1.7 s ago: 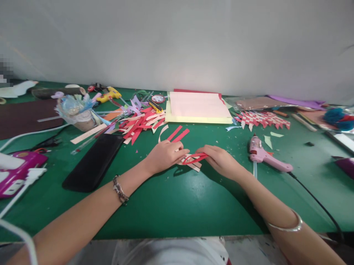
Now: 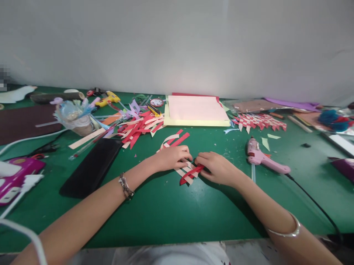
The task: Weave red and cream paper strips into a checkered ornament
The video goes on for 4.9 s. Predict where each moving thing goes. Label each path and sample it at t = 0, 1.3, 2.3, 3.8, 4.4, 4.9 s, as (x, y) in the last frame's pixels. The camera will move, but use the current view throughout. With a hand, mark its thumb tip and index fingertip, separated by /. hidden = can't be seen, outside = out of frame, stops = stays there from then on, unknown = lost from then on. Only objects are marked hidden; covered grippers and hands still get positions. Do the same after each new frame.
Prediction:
left hand: (188, 164)/(191, 163) (191, 166)/(186, 165) (189, 156)/(185, 163) (188, 159)/(187, 165) stops

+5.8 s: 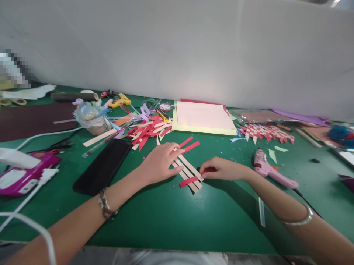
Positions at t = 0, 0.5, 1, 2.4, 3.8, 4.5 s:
folded red paper strip: (191, 180) (190, 174) (184, 168) (185, 159) (181, 154) (181, 156)
left hand: (184, 167)/(185, 154) (185, 183)/(182, 158) (181, 175)/(182, 156) (173, 165)/(180, 156) (172, 171)/(178, 160) (169, 179)/(174, 162)
right hand: (202, 177)/(202, 180) (200, 173)/(208, 179) (192, 164)/(198, 168) (192, 163)/(193, 163) (185, 152)/(188, 155) (185, 151)/(188, 154)

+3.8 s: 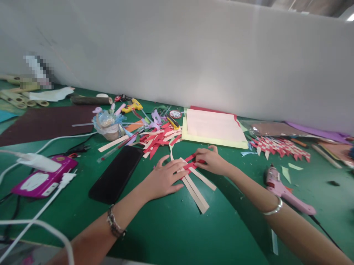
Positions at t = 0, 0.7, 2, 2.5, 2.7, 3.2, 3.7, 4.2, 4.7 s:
red and cream paper weave: (190, 172) (191, 173) (193, 174) (198, 179) (199, 179) (196, 178) stops
folded red paper strip: (191, 166) (191, 167) (194, 165) (198, 170) stops
left hand: (183, 184)/(189, 173) (180, 192)/(185, 174) (180, 212)/(189, 183) (183, 229)/(195, 195) (186, 218)/(196, 193) (197, 196)/(198, 168) (196, 195)/(198, 172) (197, 194)/(197, 173) (199, 195)/(199, 176)

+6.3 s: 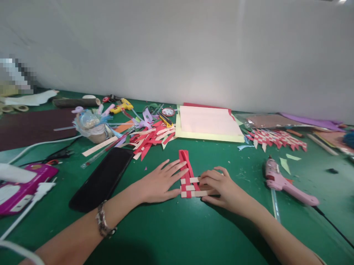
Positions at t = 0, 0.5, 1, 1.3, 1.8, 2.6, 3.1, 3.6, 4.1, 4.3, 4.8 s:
left hand: (181, 192)/(188, 172) (183, 190)/(189, 170) (187, 199)/(191, 196) (188, 200)/(188, 199) (177, 212)/(187, 205) (186, 203)/(184, 186) (187, 208)/(187, 185) (190, 202)/(187, 190) (190, 205)/(187, 195) stops
right hand: (204, 196)/(200, 189) (202, 194)/(200, 189) (202, 193)/(203, 195) (203, 195)/(201, 195) (202, 202)/(197, 197) (196, 199)/(194, 188) (205, 189)/(204, 186) (204, 193)/(206, 198) (203, 194)/(206, 197) (203, 193)/(206, 197) (215, 199)/(211, 196)

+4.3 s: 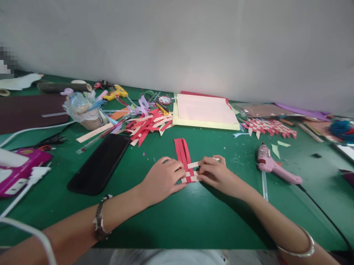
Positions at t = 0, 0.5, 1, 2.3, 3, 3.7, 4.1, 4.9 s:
right hand: (199, 175)/(201, 179) (210, 180)/(206, 178) (218, 176)/(210, 179) (203, 177)/(215, 189) (201, 179)/(206, 182) (199, 180)/(210, 186) (197, 176)/(206, 184) (197, 178)/(201, 185)

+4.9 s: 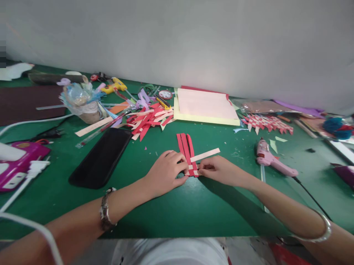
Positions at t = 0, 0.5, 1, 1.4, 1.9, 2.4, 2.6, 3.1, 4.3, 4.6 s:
left hand: (186, 174)/(186, 175) (191, 175)/(187, 171) (184, 183)/(190, 178) (188, 185)/(187, 168) (192, 172)/(186, 172) (190, 174)/(189, 171) (189, 171)/(189, 171) (187, 170)/(188, 168) (192, 197)/(193, 172) (198, 200)/(194, 173)
right hand: (199, 171)/(203, 178) (197, 171)/(206, 177) (199, 169)/(203, 176) (200, 169)/(199, 171) (200, 168)/(199, 172) (197, 176)/(198, 171) (196, 175)/(198, 171) (196, 170)/(198, 170) (205, 172)/(204, 167) (207, 168)/(206, 170)

